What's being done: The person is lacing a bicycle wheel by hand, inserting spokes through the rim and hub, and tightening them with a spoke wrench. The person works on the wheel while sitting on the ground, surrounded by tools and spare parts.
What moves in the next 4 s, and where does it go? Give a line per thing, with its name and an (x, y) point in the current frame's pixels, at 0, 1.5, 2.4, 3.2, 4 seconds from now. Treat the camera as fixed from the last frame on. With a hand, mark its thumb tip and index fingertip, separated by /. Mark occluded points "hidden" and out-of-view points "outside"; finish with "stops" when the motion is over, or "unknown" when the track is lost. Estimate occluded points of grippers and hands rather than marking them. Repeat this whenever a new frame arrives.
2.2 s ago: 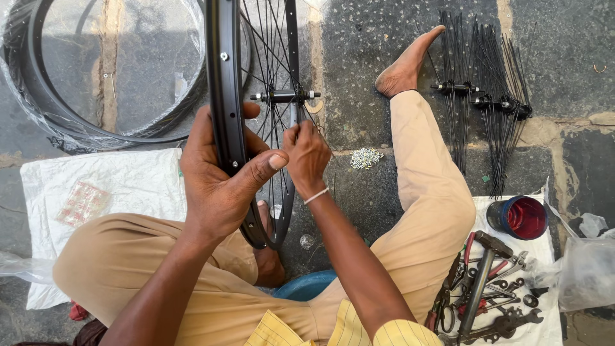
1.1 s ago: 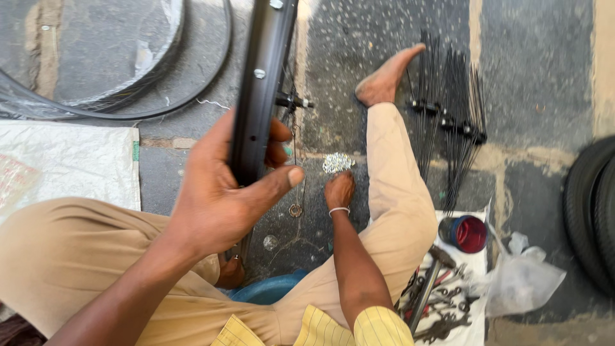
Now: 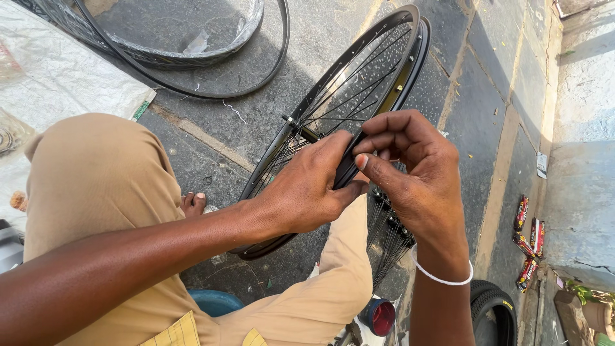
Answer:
black spoked bicycle wheel: (332, 130) (338, 147) (348, 146) (341, 136) (342, 134)
silver spoke nipple: (357, 156) hidden (352, 126) stops
left hand: (366, 188)/(349, 159) (328, 126)/(326, 109) (335, 181)/(332, 130) (348, 182)/(325, 149) (363, 197)/(346, 171)
right hand: (359, 157)/(367, 127) (312, 138)/(297, 118) (302, 154)/(307, 144) (298, 220)/(303, 219) (378, 177)/(398, 151)

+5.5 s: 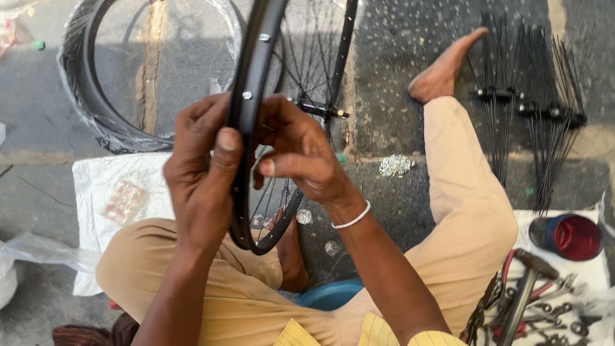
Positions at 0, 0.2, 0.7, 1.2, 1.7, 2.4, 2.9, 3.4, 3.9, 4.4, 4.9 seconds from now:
black spoked bicycle wheel: (288, 106) (293, 110) (275, 138) (273, 131) (282, 124) (275, 124) (268, 117) (260, 123) (265, 123) (267, 118) (271, 122)
small round spoke wrench: (355, 212) (355, 212) (355, 212) (361, 192) (270, 187) (245, 170) (227, 161) (217, 171) (223, 170) (217, 162) (226, 175)
left hand: (234, 137)/(238, 104) (224, 132)/(230, 100) (209, 133)/(227, 134) (209, 165)/(214, 129) (197, 164)/(206, 134) (189, 166)/(195, 139) (181, 155)/(184, 152) (173, 159)/(180, 157) (176, 158)/(189, 158) (178, 149)/(192, 158) (188, 150)/(192, 148)
right hand: (265, 160)/(251, 128) (242, 155)/(234, 130) (360, 204)/(362, 194) (357, 185)/(358, 189) (242, 179)/(269, 145) (226, 171)/(234, 135) (208, 163)/(214, 135) (213, 192)/(194, 157) (221, 161)/(216, 123) (211, 179)/(212, 144) (215, 180)/(221, 155)

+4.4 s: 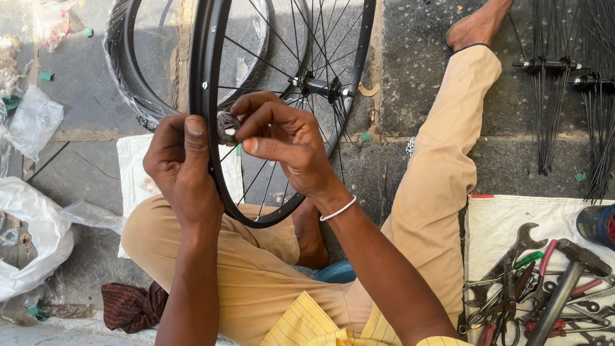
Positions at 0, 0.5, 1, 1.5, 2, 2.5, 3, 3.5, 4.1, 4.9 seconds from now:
black spoked bicycle wheel: (281, 88) (283, 91) (300, 86) (308, 65) (313, 72) (307, 72) (301, 65) (301, 73) (312, 42) (310, 53)
small round spoke wrench: (227, 127) (231, 135) (380, 140) (369, 164) stops
silver spoke nipple: hidden hidden hidden hidden hidden hidden hidden hidden (424, 96) (320, 77)
left hand: (194, 118)/(209, 128) (203, 118)/(209, 118) (249, 88)/(272, 131) (339, 99)/(313, 76) (344, 119)/(308, 64) (337, 121)/(302, 67) (329, 116)/(316, 65) (330, 111)/(297, 101) (358, 104)/(328, 83) (368, 106)/(338, 80)
right hand: (227, 150)/(229, 116) (230, 149)/(235, 124) (369, 139)/(380, 142) (400, 115)/(397, 115) (340, 87)/(344, 76) (349, 81)/(351, 90) (333, 103)/(331, 78) (429, 171)/(435, 165) (432, 90)/(427, 88) (323, 76)/(310, 42)

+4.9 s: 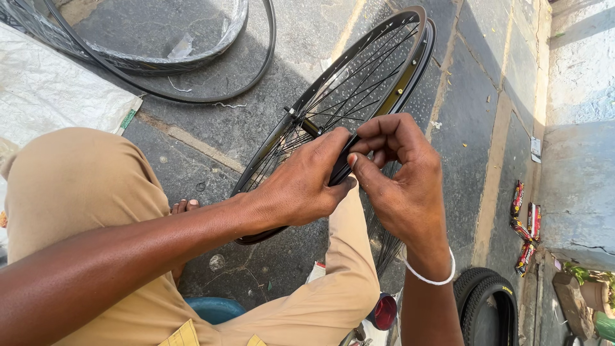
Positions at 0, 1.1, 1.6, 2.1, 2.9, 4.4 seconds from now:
black spoked bicycle wheel: (334, 125) (336, 132) (337, 134) (328, 131) (335, 142) (318, 143)
silver spoke nipple: (349, 154) hidden hidden hidden (360, 101) (360, 101)
left hand: (352, 186)/(343, 157) (313, 118)/(319, 92) (314, 109)/(317, 82) (307, 116)/(313, 88) (310, 165)/(296, 128) (327, 175)/(306, 150)
right hand: (351, 155)/(360, 130) (320, 121)/(284, 130) (309, 141)/(300, 118) (293, 127)/(272, 122) (336, 217)/(342, 194) (296, 222)/(303, 223)

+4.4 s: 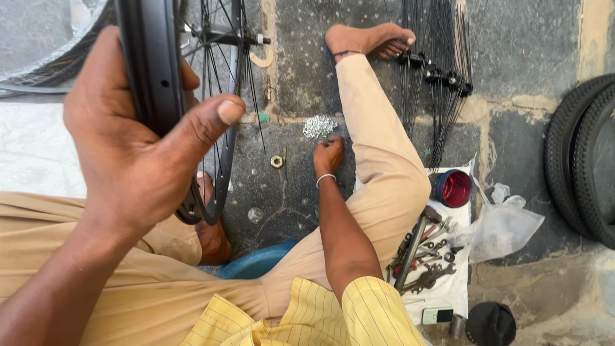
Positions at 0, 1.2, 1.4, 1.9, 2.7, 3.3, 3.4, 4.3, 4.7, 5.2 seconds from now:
black spoked bicycle wheel: (187, 67) (185, 21) (184, 22) (163, 8) (157, 26) (178, 49) (176, 48) (179, 43) (199, 40) (212, 31)
silver spoke nipple: hidden (214, 74) (208, 76) hidden hidden hidden hidden hidden outside outside
left hand: (233, 108)/(184, 87) (283, 91)/(242, 72) (284, 91)/(242, 75) (208, 40)/outside (101, 32)/outside (33, 33)/outside (27, 22)/outside (50, 20)/outside (128, 62)/(105, 44) (247, 113)/outside
right hand: (324, 138)/(330, 136) (239, 65)/outside (229, 63)/outside (278, 10)/(279, 1) (177, 52)/(148, 30) (115, 44)/(75, 30) (112, 44)/(68, 39) (115, 52)/(68, 33) (272, 45)/(277, 32) (232, 86)/(233, 56)

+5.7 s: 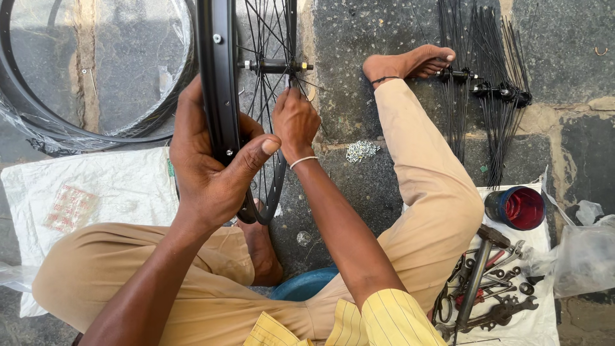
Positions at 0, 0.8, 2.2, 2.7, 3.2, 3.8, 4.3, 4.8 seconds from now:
black spoked bicycle wheel: (248, 82) (245, 106) (236, 91) (228, 99) (226, 99) (211, 94) (237, 107) (236, 109)
silver spoke nipple: hidden hidden (349, 78) (273, 108) (272, 108) hidden hidden hidden
left hand: (277, 140)/(222, 81) (278, 131)/(238, 102) (305, 132)/(269, 127) (309, 135)/(276, 121) (298, 118)/(277, 124) (195, 112)/(191, 62) (154, 105)/(165, 71) (159, 112)/(164, 72)
right hand: (287, 90)/(288, 101) (298, 115)/(307, 96) (360, 74)/(353, 58) (273, 110)/(249, 52) (316, 63)/(329, 30) (229, 118)/(209, 100) (210, 108)/(189, 127) (211, 124)/(188, 118)

